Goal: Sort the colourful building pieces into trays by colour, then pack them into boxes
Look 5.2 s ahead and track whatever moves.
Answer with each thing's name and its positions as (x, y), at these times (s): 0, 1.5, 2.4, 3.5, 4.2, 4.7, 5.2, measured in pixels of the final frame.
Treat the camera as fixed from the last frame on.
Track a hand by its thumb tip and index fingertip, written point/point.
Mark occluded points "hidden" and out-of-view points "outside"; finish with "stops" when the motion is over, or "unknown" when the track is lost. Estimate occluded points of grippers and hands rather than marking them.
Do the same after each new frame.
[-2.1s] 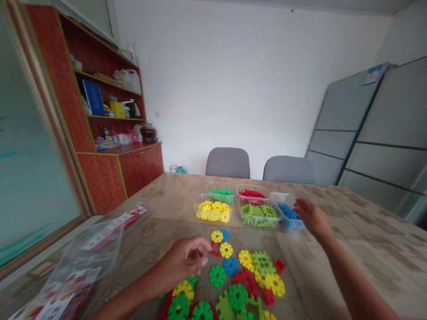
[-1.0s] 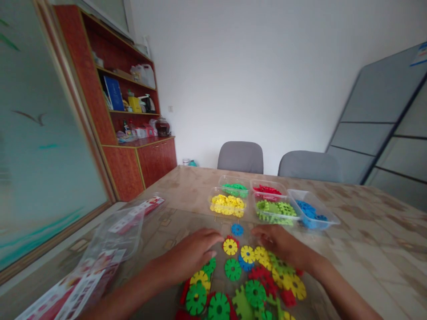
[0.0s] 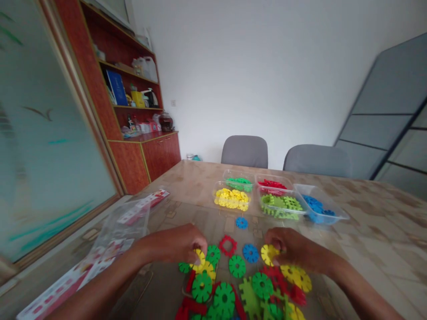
yellow flower discs, first bunch: (198, 260) (202, 262) (223, 249) (229, 260) (238, 262) (233, 265) (231, 209)
yellow flower discs, second bunch: (269, 254) (315, 277) (308, 278) (305, 276) (286, 280) (267, 282) (243, 207)
left hand: (203, 265)/(202, 266) (202, 270)/(209, 260) (222, 253)/(227, 253) (229, 260)/(230, 263) (243, 262)/(237, 264) (247, 282)/(243, 275) (232, 208)/(228, 207)
right hand: (275, 262)/(269, 251) (310, 285)/(293, 265) (306, 282)/(294, 268) (285, 278)/(279, 261) (261, 266)/(267, 270) (251, 285)/(257, 271) (273, 253)/(274, 252)

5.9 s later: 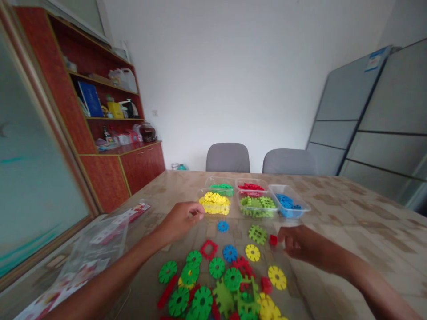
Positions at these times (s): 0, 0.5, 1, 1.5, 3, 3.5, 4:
yellow flower discs, third bunch: (277, 277) (274, 276) (278, 277) hidden (260, 273) (253, 252) (255, 256)
bunch of green flower discs: (194, 260) (194, 260) (191, 277) (192, 277) (191, 267) stops
left hand: (201, 216)/(204, 217) (201, 272)/(209, 263) (201, 294)/(211, 278) (202, 295)/(212, 280) (189, 275)/(199, 261) (177, 279)/(192, 263) (176, 276)/(189, 262)
right hand: (289, 252)/(283, 252) (287, 279)/(278, 269) (290, 282)/(281, 272) outside/(245, 289) (271, 278)/(268, 275) (259, 260)/(257, 253) (262, 265)/(263, 254)

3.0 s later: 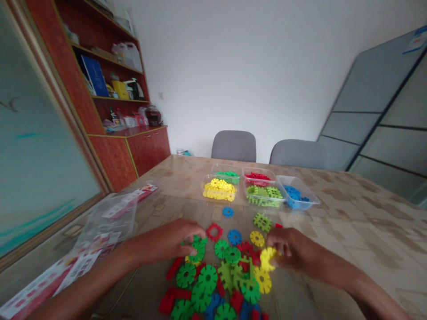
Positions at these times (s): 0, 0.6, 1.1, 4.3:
yellow flower discs, third bunch: (268, 259) (259, 238) (261, 242) hidden
bunch of green flower discs: (197, 246) (197, 246) (198, 246) (207, 285)
left hand: (195, 253)/(205, 241) (184, 256)/(198, 243) (183, 252)/(195, 241) outside/(192, 309)
right hand: (275, 263)/(273, 260) (263, 246)/(261, 239) (265, 251)/(267, 240) (238, 316)/(224, 297)

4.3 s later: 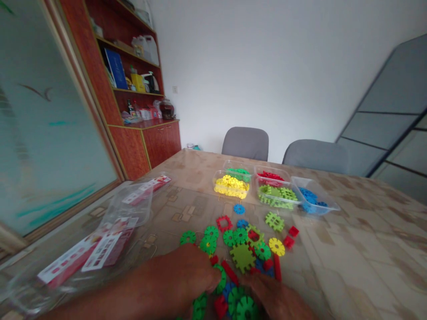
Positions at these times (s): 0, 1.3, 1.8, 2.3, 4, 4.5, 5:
bunch of green flower discs: (218, 277) (207, 238) (212, 232) (224, 243) (242, 164) (237, 167) (237, 167)
bunch of green flower discs: (243, 305) hidden hidden (242, 296) hidden hidden hidden
left hand: (190, 316)/(204, 298) (207, 252)/(210, 238) (211, 242)/(216, 233) (227, 250)/(232, 240) (243, 158)/(242, 158) (208, 225)/(213, 209) (219, 241)/(229, 231)

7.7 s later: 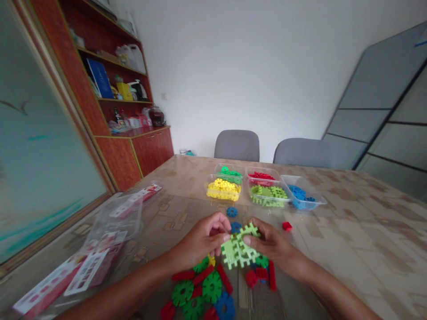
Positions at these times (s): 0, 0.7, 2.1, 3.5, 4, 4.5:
lime toothed square plate: (233, 252) (242, 253) (265, 192) hidden hidden hidden
lime toothed frame pieces: (248, 244) (246, 242) (266, 189) (265, 190) hidden hidden
left hand: (231, 235)/(229, 233) (233, 235)/(231, 236) (231, 238)/(231, 239) (231, 242)/(233, 243) (230, 241)/(232, 243) (226, 243)/(232, 244)
right hand: (246, 237)/(251, 239) (242, 241)/(243, 235) (267, 186)/(267, 184) (268, 193)/(258, 187) unknown

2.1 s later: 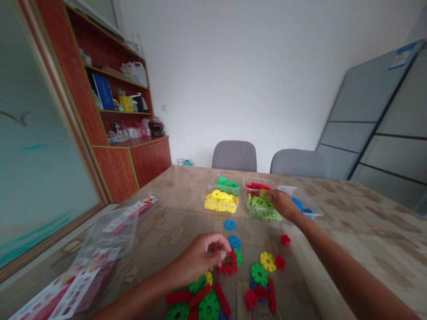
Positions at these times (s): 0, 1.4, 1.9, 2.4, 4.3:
bunch of red sticks: (199, 296) (199, 296) (199, 296) (199, 296) (209, 293)
left hand: (229, 253)/(230, 254) (229, 258)/(231, 259) (228, 256)/(230, 259) (224, 259)/(230, 260) (204, 300)/(208, 294)
right hand: (265, 197)/(264, 195) (266, 205)/(256, 198) unknown

